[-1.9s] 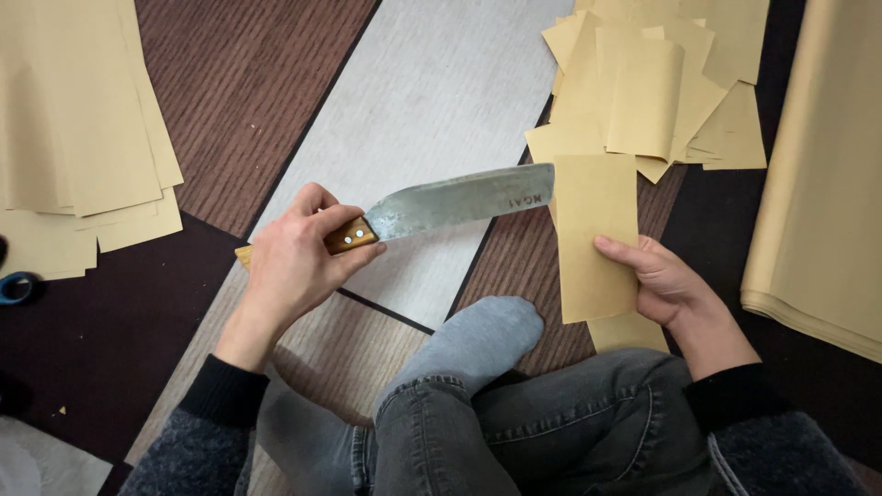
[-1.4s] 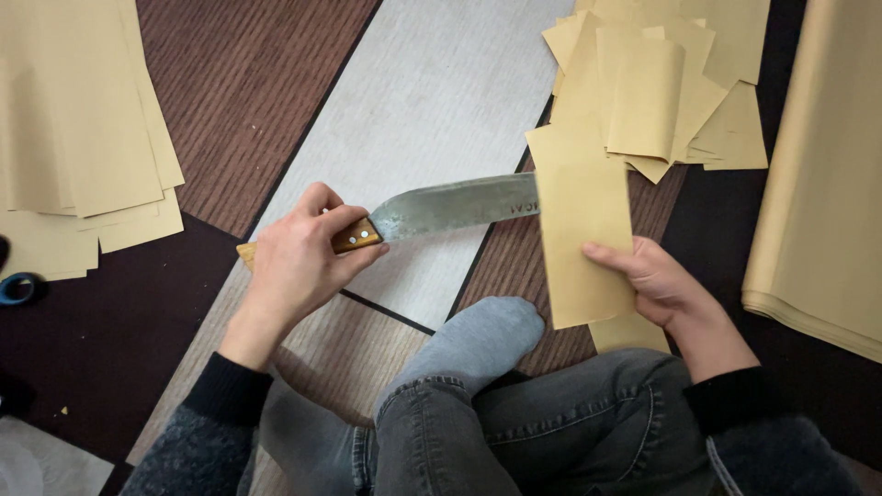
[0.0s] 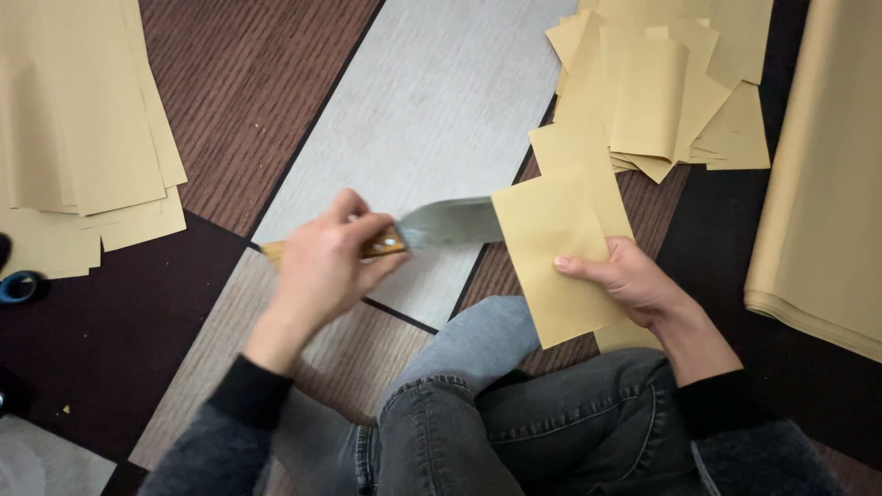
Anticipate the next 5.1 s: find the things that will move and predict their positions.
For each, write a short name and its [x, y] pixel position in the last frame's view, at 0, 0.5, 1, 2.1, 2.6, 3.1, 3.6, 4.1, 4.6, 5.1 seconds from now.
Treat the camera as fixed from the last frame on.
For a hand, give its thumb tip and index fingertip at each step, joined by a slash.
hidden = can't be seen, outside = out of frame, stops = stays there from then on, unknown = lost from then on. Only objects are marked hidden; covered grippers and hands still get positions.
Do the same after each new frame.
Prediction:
knife with wooden handle: [430, 226] [431, 225] [466, 232] [423, 185] [428, 68] [545, 30] [534, 184] [530, 195] [504, 200] [488, 174]
folded yellow paper: [560, 256] [567, 260] [553, 267] [547, 234] [653, 155] [701, 138] [607, 227] [616, 245] [593, 250] [610, 239]
left hand: [399, 258]/[392, 228] [397, 260]/[391, 229] [431, 263]/[428, 232] [384, 225]/[377, 186] [364, 133]/[348, 62] [454, 119]/[442, 31] [488, 219]/[481, 173] [481, 232]/[481, 188] [463, 234]/[461, 195] [445, 205]/[445, 165]
right hand: [560, 265]/[565, 267] [568, 270]/[574, 271] [558, 277]/[560, 273] [544, 240]/[552, 239] [653, 175]/[659, 171] [711, 169]/[721, 142] [613, 250]/[616, 224] [618, 256]/[618, 253] [586, 254]/[595, 260] [605, 251]/[617, 259]

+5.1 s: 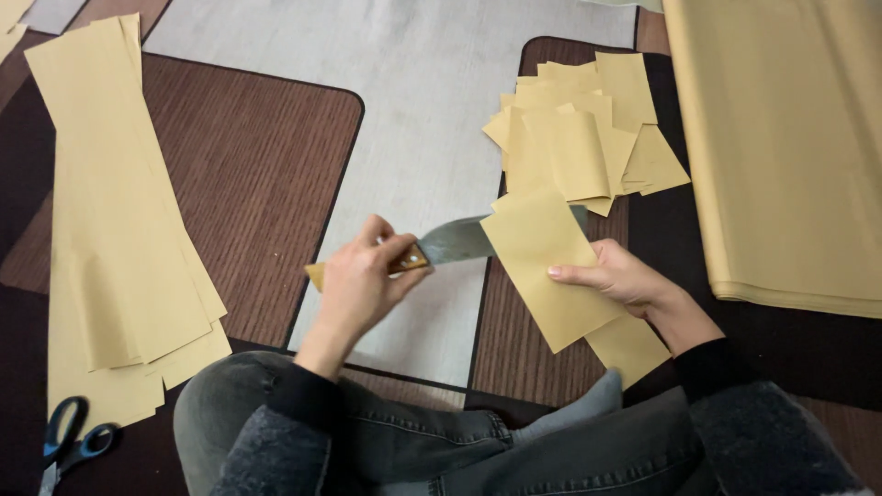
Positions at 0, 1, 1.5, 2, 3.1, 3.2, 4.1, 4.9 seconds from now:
knife with wooden handle: [446, 244] [433, 234] [460, 249] [428, 233] [458, 249] [455, 244] stops
folded yellow paper: [553, 269] [552, 265] [534, 279] [549, 261] [530, 283] stops
left hand: [421, 274]/[414, 245] [407, 265]/[399, 238] [443, 277]/[435, 253] [400, 266]/[393, 238] [443, 279]/[435, 249] [436, 276]/[429, 245] [433, 272]/[425, 242] [441, 275]/[434, 245]
right hand: [551, 278]/[564, 283] [554, 270]/[563, 273] [531, 283]/[539, 286] [550, 266]/[559, 271] [529, 288]/[540, 290] [532, 285]/[540, 284] [535, 282]/[548, 283] [532, 289]/[548, 289]

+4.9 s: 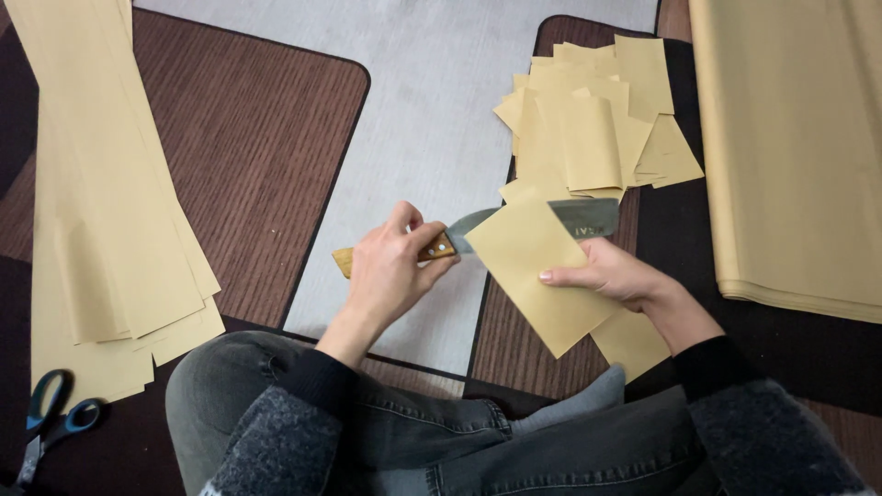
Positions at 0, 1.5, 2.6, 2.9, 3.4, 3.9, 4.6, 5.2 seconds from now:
knife with wooden handle: [469, 230] [478, 232] [466, 227] [455, 224] [445, 220] [362, 204] [335, 216] [335, 216]
folded yellow paper: [544, 276] [545, 282] [551, 279] [553, 276] [557, 285] [552, 258] [541, 253] [503, 210]
left hand: [448, 263]/[442, 232] [457, 266]/[452, 235] [439, 258]/[433, 226] [430, 255]/[422, 224] [422, 256]/[412, 224] [360, 240]/[346, 231] [497, 267]/[485, 261] [477, 253]/[472, 249]
right hand: [541, 282]/[557, 282] [543, 291]/[559, 290] [551, 289]/[568, 292] [552, 288]/[569, 291] [557, 295]/[571, 294] [557, 255]/[558, 266] [546, 248]/[538, 260] [536, 257]/[532, 252]

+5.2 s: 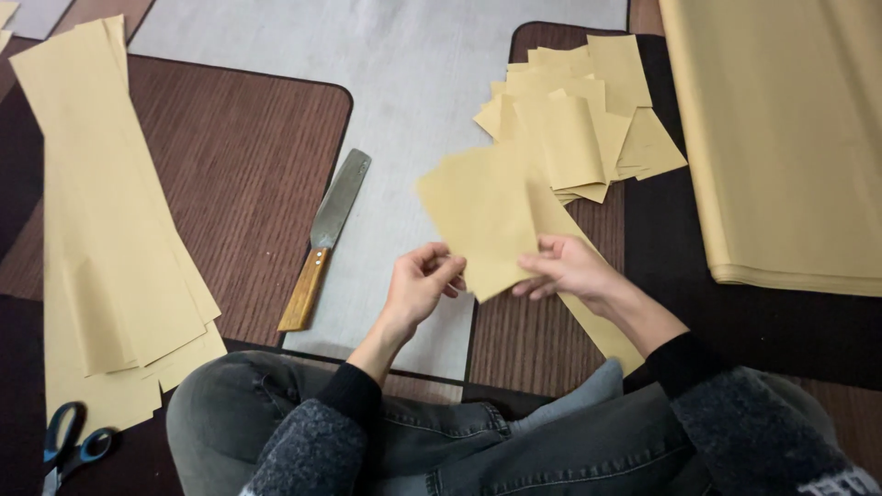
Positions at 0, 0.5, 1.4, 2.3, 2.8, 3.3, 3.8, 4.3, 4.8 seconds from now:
folded yellow paper: [482, 218] [605, 129] [589, 123] stops
yellow paper strip: [561, 241] [561, 241] [536, 254] [466, 251] [432, 243] [478, 244] [474, 245] [471, 239] [484, 232]
left hand: [462, 262]/[458, 258] [445, 253]/[448, 248] [460, 269]/[445, 263] [403, 218]/[408, 223] [350, 222]/[350, 216] [471, 269]/[482, 223] [508, 308]/[499, 259] [503, 283]/[497, 248] [454, 259]/[450, 222]
right hand: [520, 260]/[517, 255] [643, 165]/[666, 174] [535, 248]/[532, 235] [520, 290]/[520, 278] [539, 257]/[543, 253] [529, 255]/[535, 252] [532, 251]/[534, 254] [528, 255]/[533, 261] [538, 248]/[541, 255]

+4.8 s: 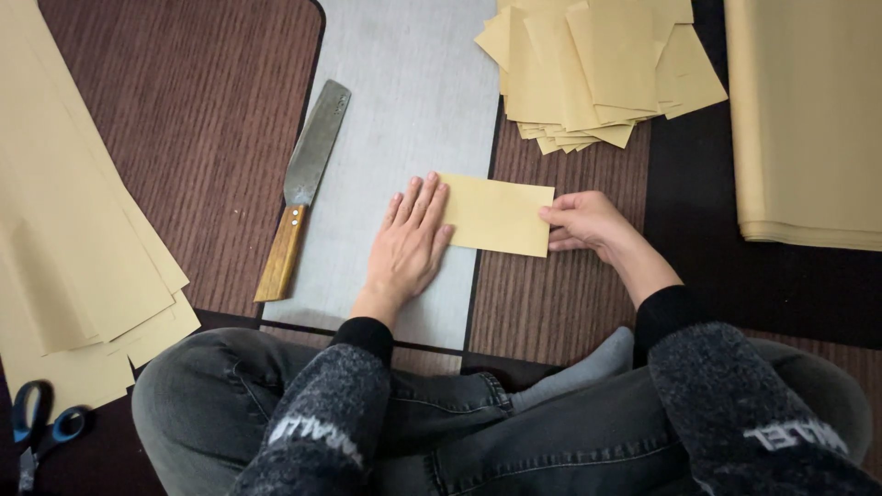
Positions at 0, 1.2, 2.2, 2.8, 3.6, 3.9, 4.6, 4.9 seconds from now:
yellow paper strip: [489, 215] [488, 213] [485, 213] [485, 213] [503, 225] [509, 222] [515, 227] [516, 225]
left hand: [450, 228]/[445, 186] [448, 225]/[444, 185] [446, 224]/[442, 184] [448, 225]/[443, 185] [466, 238]/[461, 197] [466, 236]/[460, 197] [461, 258]/[464, 194] [454, 285]/[462, 223]
right hand: [543, 211]/[545, 217] [540, 210]/[543, 215] [537, 209]/[543, 214] [538, 210]/[543, 215] [561, 210]/[578, 212] [481, 221]/[464, 199] [476, 228]/[468, 205] [472, 224]/[472, 194]

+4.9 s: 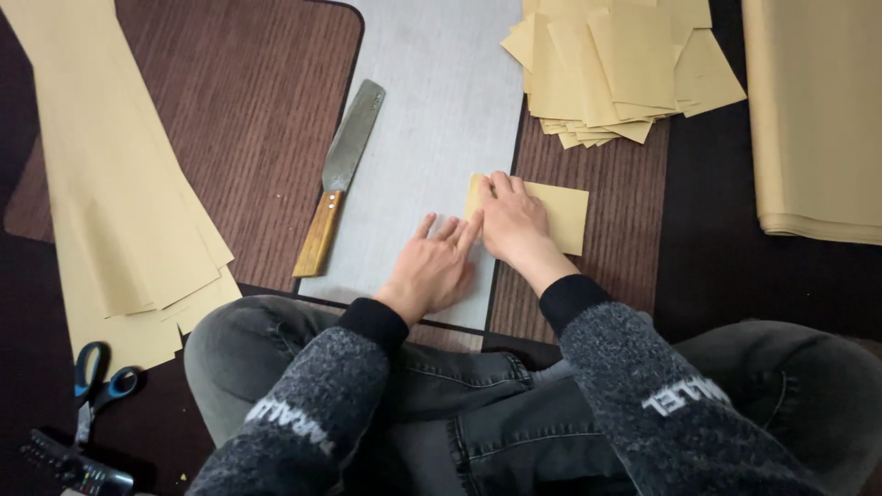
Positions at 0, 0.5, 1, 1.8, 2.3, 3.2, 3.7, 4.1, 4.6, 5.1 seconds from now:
knife with wooden handle: [336, 179] [336, 179] [336, 179] [336, 179] [336, 179] [336, 179] [326, 191] [327, 155] [432, 182] [433, 184]
yellow paper strip: [528, 215] [529, 212] [533, 212] [534, 237] [535, 264] [541, 258] [623, 220] [616, 208] [636, 180] [638, 182]
left hand: [465, 271]/[475, 211] [468, 275]/[476, 222] [474, 273]/[472, 218] [468, 239]/[448, 200] [476, 226]/[476, 229] [449, 208]/[432, 186] [332, 229]/[300, 194] [339, 188]/[303, 180] [412, 224]/[390, 194] [412, 223]/[394, 194]
right hand: [485, 214]/[486, 185] [486, 223]/[472, 189] [483, 212]/[480, 171] [536, 242]/[539, 230] [535, 274]/[538, 270] [540, 270]/[547, 266] [632, 224]/[631, 229] [627, 211]/[624, 214] [647, 182]/[640, 188] [645, 179]/[639, 187]

